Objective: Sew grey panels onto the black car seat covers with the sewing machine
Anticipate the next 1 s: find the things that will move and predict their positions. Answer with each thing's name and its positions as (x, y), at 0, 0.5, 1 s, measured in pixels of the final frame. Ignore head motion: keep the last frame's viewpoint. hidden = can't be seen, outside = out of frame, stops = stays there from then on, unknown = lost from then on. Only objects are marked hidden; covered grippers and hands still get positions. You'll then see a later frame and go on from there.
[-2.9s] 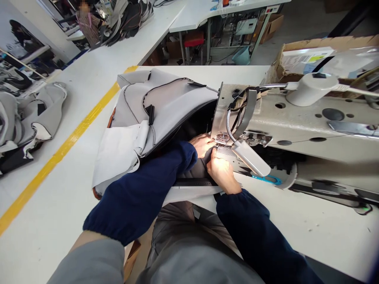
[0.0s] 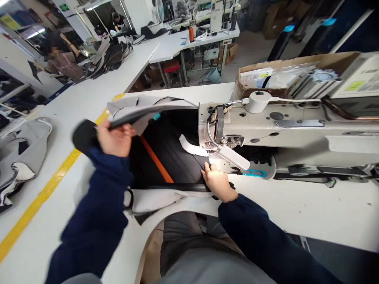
grey and black car seat cover: (157, 150) (145, 147) (147, 141)

